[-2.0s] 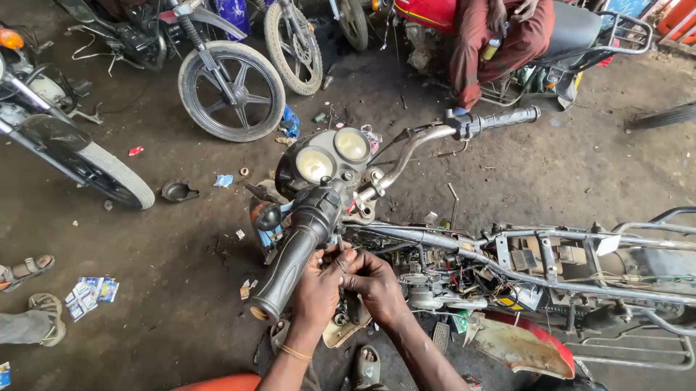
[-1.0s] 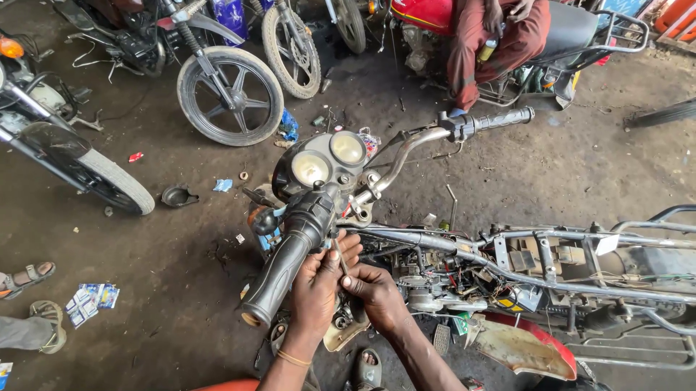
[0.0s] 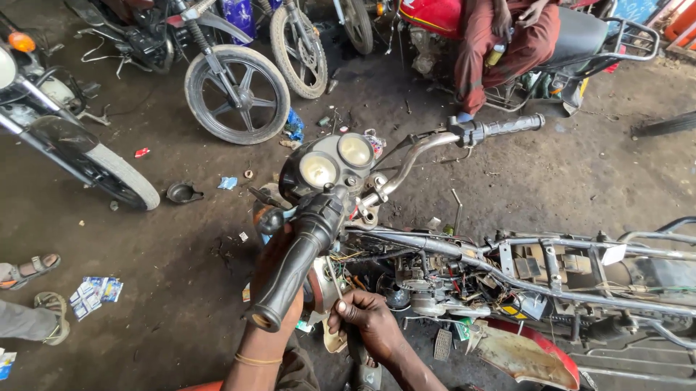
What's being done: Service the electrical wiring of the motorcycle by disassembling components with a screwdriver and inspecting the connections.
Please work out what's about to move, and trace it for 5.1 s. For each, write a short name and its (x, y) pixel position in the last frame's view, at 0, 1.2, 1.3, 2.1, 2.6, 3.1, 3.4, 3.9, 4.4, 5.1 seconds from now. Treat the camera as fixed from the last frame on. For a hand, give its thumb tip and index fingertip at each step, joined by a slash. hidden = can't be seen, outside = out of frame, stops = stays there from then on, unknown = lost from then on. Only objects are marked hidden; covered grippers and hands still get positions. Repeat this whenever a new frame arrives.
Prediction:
black-handled screwdriver: (340, 296) (292, 277) (289, 276) (284, 275) (286, 276) (290, 275) (287, 276) (278, 275) (280, 277) (282, 288)
left hand: (304, 254)/(291, 229) (283, 249)/(286, 250) (281, 247)/(284, 249) (285, 246)/(285, 250) (287, 243)/(286, 250) (283, 244)/(285, 249) (284, 243)/(285, 249) (283, 247)/(286, 250) (285, 250)/(284, 252) (281, 250)/(284, 257)
right hand: (336, 303)/(336, 317) (290, 271)/(286, 293) (287, 271)/(281, 292) (282, 271)/(276, 297) (265, 289)/(257, 316) (263, 300)/(255, 326) (269, 293)/(261, 321) (274, 273)/(265, 302) (279, 275)/(269, 307) (286, 275)/(276, 308)

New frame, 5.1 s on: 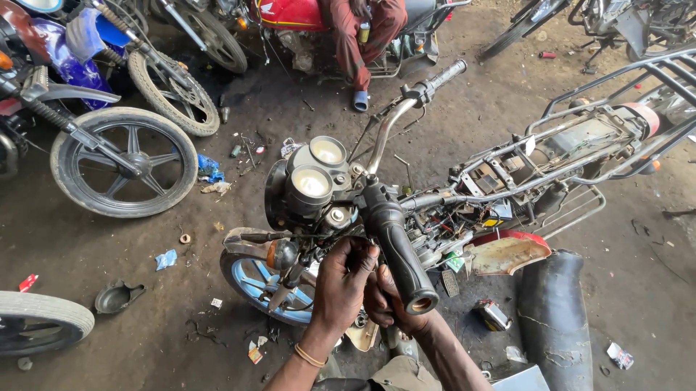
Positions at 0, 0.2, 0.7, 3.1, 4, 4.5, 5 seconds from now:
left hand: (375, 248)/(374, 255) (376, 253)/(382, 268) (377, 250)/(382, 269) (372, 242)/(378, 257) (376, 242)/(383, 253) (373, 244)/(382, 258) (364, 248)/(376, 254)
right hand: (382, 270)/(382, 306) (376, 268)/(358, 255) (367, 320)/(360, 311) (377, 379)/(378, 368) unknown

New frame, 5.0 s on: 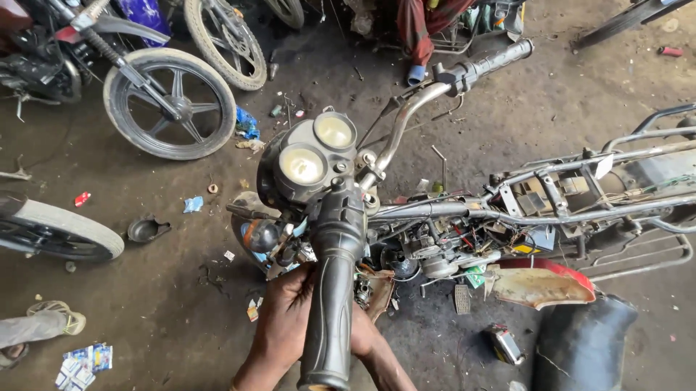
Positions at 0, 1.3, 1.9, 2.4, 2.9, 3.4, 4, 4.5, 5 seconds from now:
left hand: (322, 271)/(338, 280) (418, 300)/(385, 313) (371, 228)/(364, 207) (387, 239)/(378, 217) (375, 225)/(373, 209) (371, 221)/(371, 211) (378, 272)/(386, 270) (362, 280)/(363, 282) (338, 282)/(367, 275)

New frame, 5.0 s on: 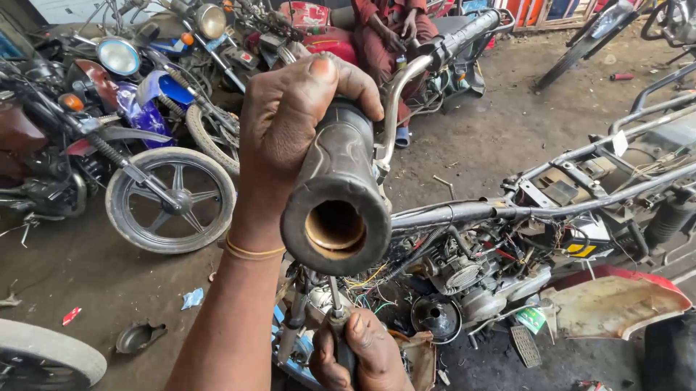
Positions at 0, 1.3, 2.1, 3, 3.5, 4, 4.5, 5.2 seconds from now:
black-handled screwdriver: (337, 315) hidden (501, 257) (506, 236) (502, 240) (440, 277) (435, 283) (422, 292)
left hand: (328, 61)/(380, 122) (310, 123)/(338, 102) (363, 190)/(359, 187) (393, 176)/(391, 178) (402, 169)/(390, 185) (393, 165)/(393, 179) (388, 143)/(408, 182) (428, 98)/(307, 64)

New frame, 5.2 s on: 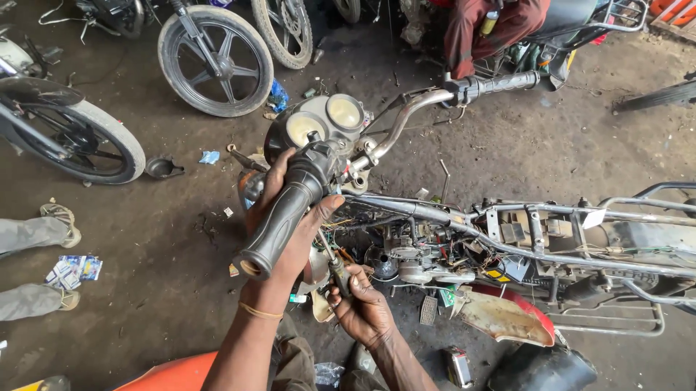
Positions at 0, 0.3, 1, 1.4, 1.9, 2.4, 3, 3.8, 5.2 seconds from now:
black-handled screwdriver: (334, 262) (352, 260) (366, 257) (363, 260) (354, 263) (354, 257) (351, 263) (347, 264) (326, 237)
left hand: (340, 201)/(290, 152) (343, 202)/(298, 163) (346, 206)/(290, 169) (343, 209)/(284, 168) (334, 213)/(285, 167) (329, 199)/(282, 164) (326, 200)/(312, 192) (324, 205)/(337, 215) (317, 201)/(313, 192)
right hand: (351, 282)/(350, 271) (379, 264)/(363, 267) (396, 269)/(382, 261) (399, 269)/(374, 267) (379, 274)/(361, 277) (381, 269)/(363, 271) (378, 272)/(363, 270) (367, 279)/(351, 286) (324, 243)/(323, 241)

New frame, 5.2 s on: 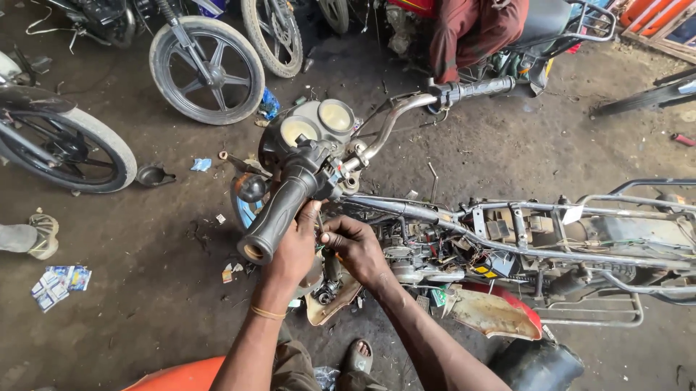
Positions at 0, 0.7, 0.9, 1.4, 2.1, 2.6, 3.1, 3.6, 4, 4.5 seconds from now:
black-handled screwdriver: (322, 231) (322, 233) (324, 235) (340, 242) (363, 261) (359, 258) (358, 252) (348, 259) (334, 259) (331, 257)
left hand: (313, 195)/(309, 187) (302, 238)/(307, 230) (310, 214)/(312, 208) (321, 207)/(320, 206) (326, 206)/(333, 209) (326, 208)/(326, 208) (331, 213)/(325, 220) (329, 215)/(324, 219) (316, 214)/(326, 215) (315, 215)/(330, 216)
right hand: (320, 237)/(319, 235) (320, 239)/(324, 239) (319, 239)/(322, 238) (331, 243)/(335, 244) (368, 251)/(348, 276) (369, 279)/(369, 268) (374, 291)/(384, 266) (367, 294)/(374, 273) (356, 281)/(342, 282) (355, 267)/(331, 284)

